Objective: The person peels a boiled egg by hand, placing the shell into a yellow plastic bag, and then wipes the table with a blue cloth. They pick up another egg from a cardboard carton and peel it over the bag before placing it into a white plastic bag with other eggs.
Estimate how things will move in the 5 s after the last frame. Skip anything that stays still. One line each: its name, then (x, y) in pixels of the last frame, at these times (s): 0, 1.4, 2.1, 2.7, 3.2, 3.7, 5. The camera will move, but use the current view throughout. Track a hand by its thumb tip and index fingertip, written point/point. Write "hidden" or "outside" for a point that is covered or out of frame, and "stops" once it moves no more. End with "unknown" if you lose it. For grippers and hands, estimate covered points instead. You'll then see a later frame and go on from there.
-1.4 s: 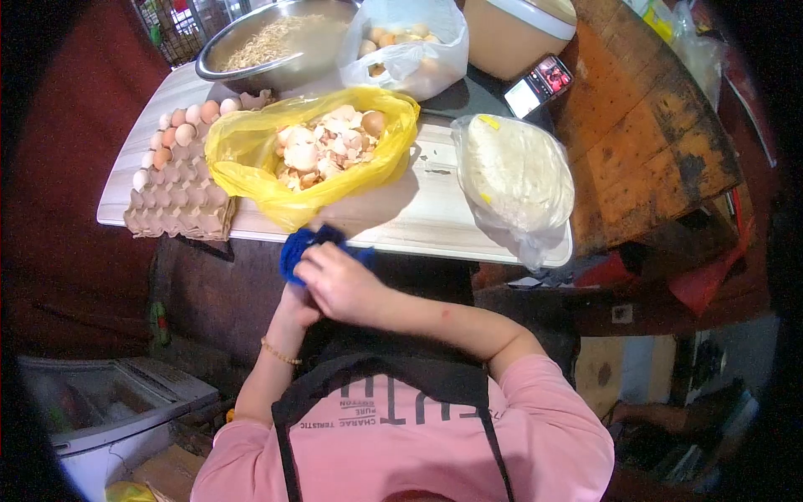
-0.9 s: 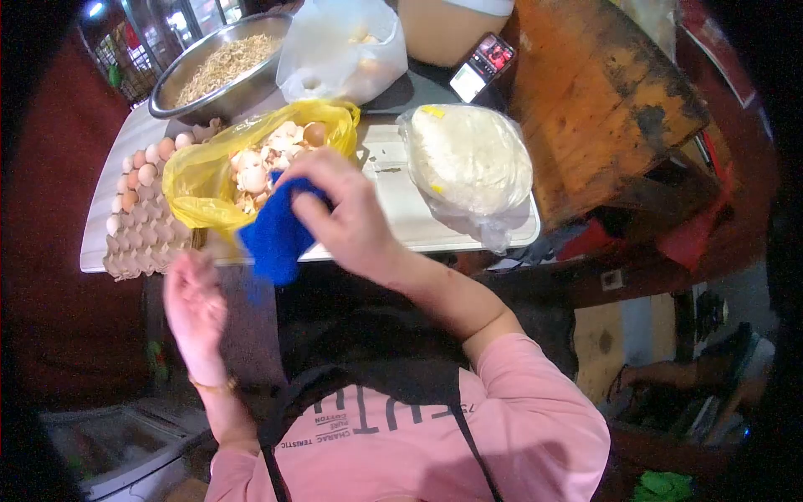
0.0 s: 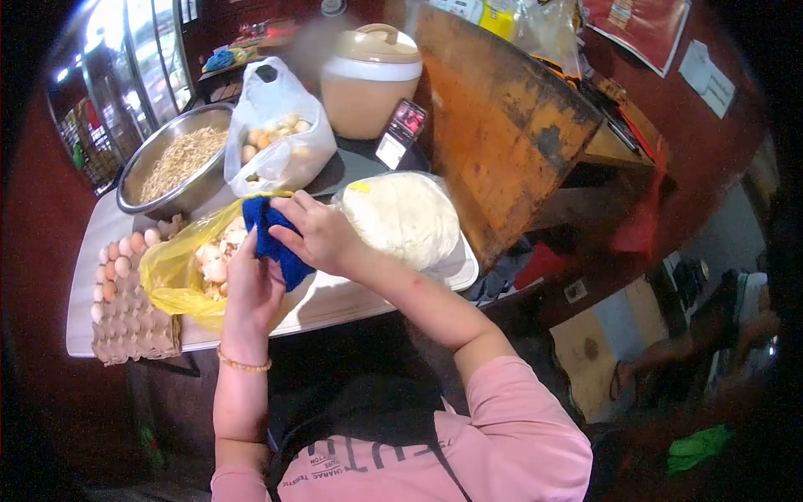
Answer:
blue cloth: (276, 238) (527, 112) stops
left hand: (256, 222)/(275, 213) (285, 386)/(294, 360) (198, 362)/(182, 335) (208, 343)/(196, 329) (254, 371)/(255, 367) (185, 305)/(182, 298) (93, 301)/(79, 297)
right hand: (276, 226)/(278, 200) (594, 64)/(583, 57) (361, 295)/(326, 278) (330, 314)/(304, 306) (317, 317)/(299, 312) (299, 312)/(284, 306) (311, 304)/(298, 293)

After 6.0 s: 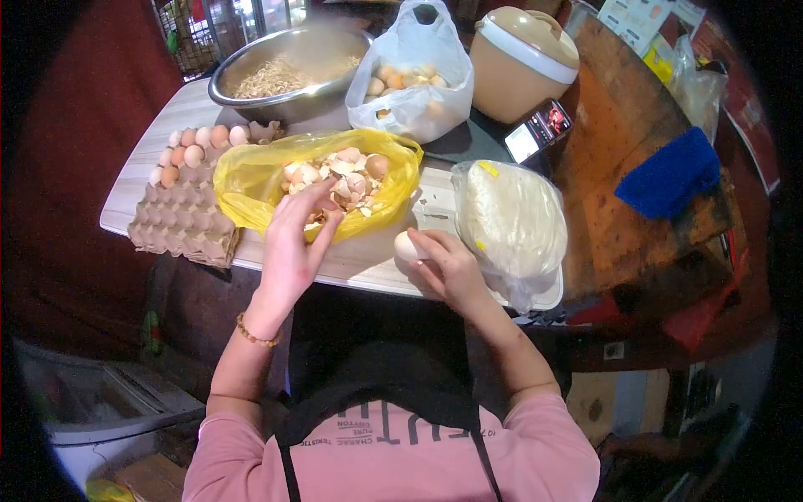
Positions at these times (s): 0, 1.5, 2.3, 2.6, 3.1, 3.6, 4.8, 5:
white boiled egg: (410, 246) (342, 218) (397, 205) (304, 173) (314, 170) (305, 175) (305, 168) (311, 170)
left hand: (336, 217)/(330, 178) (351, 232)/(316, 164) (357, 200)/(351, 169) (290, 167)/(316, 161) (302, 165)/(322, 164) (293, 171)/(312, 167) (296, 159)/(313, 157) (304, 159)/(318, 161)
right hand: (417, 261)/(415, 228) (348, 247)/(349, 187) (390, 224)/(404, 173) (306, 204)/(299, 136) (310, 186)/(306, 141) (307, 189)/(305, 136) (326, 164)/(325, 152) (331, 166)/(334, 157)

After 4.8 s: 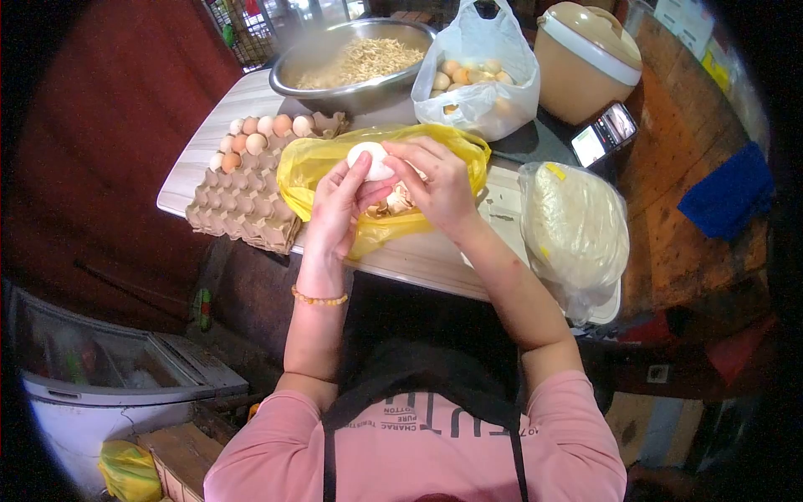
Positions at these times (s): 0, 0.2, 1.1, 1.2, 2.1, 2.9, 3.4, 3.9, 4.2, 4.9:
white boiled egg: (370, 161) (376, 164) (376, 163) (376, 164) (373, 151) (387, 164) (380, 166) (379, 162) (370, 159) (390, 165)
left hand: (362, 151)/(379, 150) (370, 153)/(384, 154) (376, 164)/(375, 149) (375, 164)/(371, 143) (361, 159)/(354, 140) (401, 181)/(378, 151) (396, 181)/(371, 149) (389, 180)/(367, 145) (370, 174)/(355, 146) (394, 179)/(378, 154)
right hand: (393, 159)/(392, 146) (398, 161)/(401, 151) (397, 156)/(389, 144) (399, 155)/(391, 145) (408, 140)/(401, 141) (417, 143)/(414, 144) (400, 153)/(398, 153) (408, 151)/(409, 151) (414, 145)/(415, 146) (410, 148)/(406, 147)

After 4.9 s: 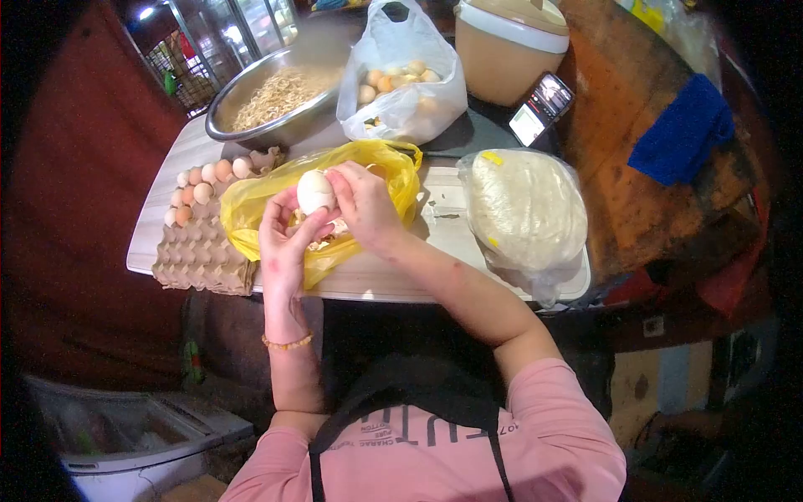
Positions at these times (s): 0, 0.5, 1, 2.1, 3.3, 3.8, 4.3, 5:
white boiled egg: (316, 193) (302, 191) (288, 192) (307, 201) (307, 200) (305, 205) (296, 197) (314, 192)
left hand: (322, 207)/(304, 185) (283, 204)/(298, 188) (271, 199)/(289, 190) (287, 194)/(310, 186) (287, 192)/(303, 184) (292, 196)/(304, 192) (277, 193)/(297, 186) (305, 194)/(296, 183)
right hand: (331, 173)/(329, 172) (340, 163)/(340, 167) (344, 159)/(344, 161) (327, 183)/(324, 177) (318, 191)/(309, 171) (316, 194)/(314, 182) (331, 171)/(332, 168) (329, 171)/(323, 169)

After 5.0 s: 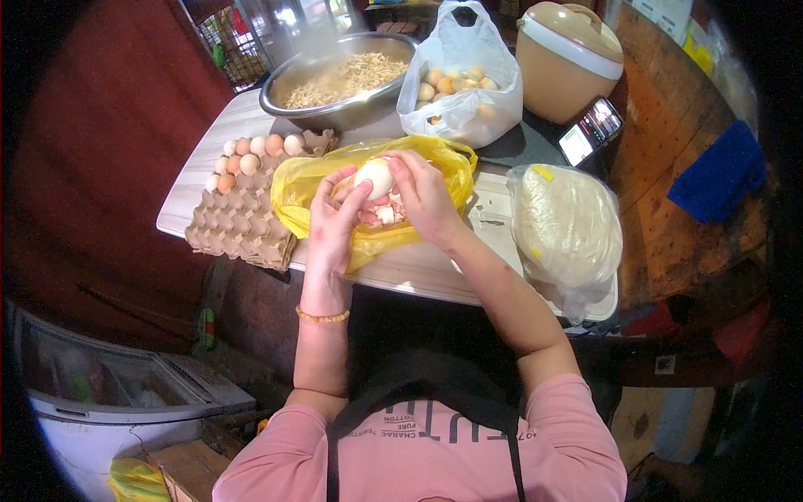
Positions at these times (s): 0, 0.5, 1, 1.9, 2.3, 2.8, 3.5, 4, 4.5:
white boiled egg: (374, 178) (369, 177) (347, 180) (359, 181) (360, 182) (358, 179) (438, 55) hidden hidden
left hand: (365, 178)/(355, 166) (359, 175)/(362, 166) (327, 172)/(348, 169) (349, 180)/(361, 174) (358, 182)/(363, 177) (340, 176)/(357, 170) (449, 60)/(438, 44) (475, 35)/(460, 2) (235, 142)/(234, 144)
right hand: (393, 159)/(385, 157) (403, 149)/(386, 152) (411, 143)/(388, 154) (378, 176)/(380, 161) (381, 176)/(378, 163) (396, 161)/(389, 155) (405, 168)/(409, 135) (418, 161)/(421, 133) (413, 158)/(418, 135)

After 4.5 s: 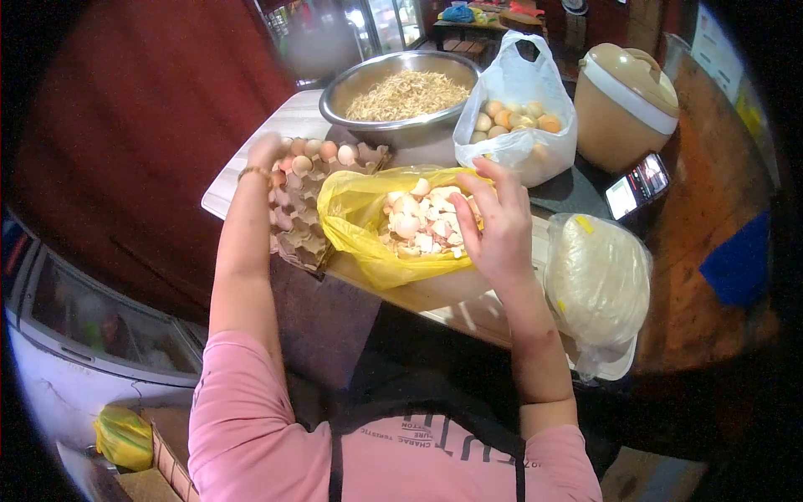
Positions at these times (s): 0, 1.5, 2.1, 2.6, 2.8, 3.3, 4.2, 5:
brown boiled egg: (277, 177) (423, 206) (415, 210) (411, 214) (406, 209) (403, 211) (395, 214) (397, 214)
left hand: (291, 141)/(289, 142) (416, 202)/(429, 202) (412, 206)/(424, 206) (410, 210)/(417, 202) (402, 201)/(410, 198) (406, 199)/(407, 202) (402, 204)/(402, 209) (397, 206)/(399, 208)
right hand: (458, 196)/(466, 175) (430, 227)/(432, 176) (429, 223)/(422, 182) (429, 214)/(419, 190) (430, 209)/(426, 187) (434, 212)/(436, 203) (426, 217)/(428, 208) (422, 220)/(420, 204)

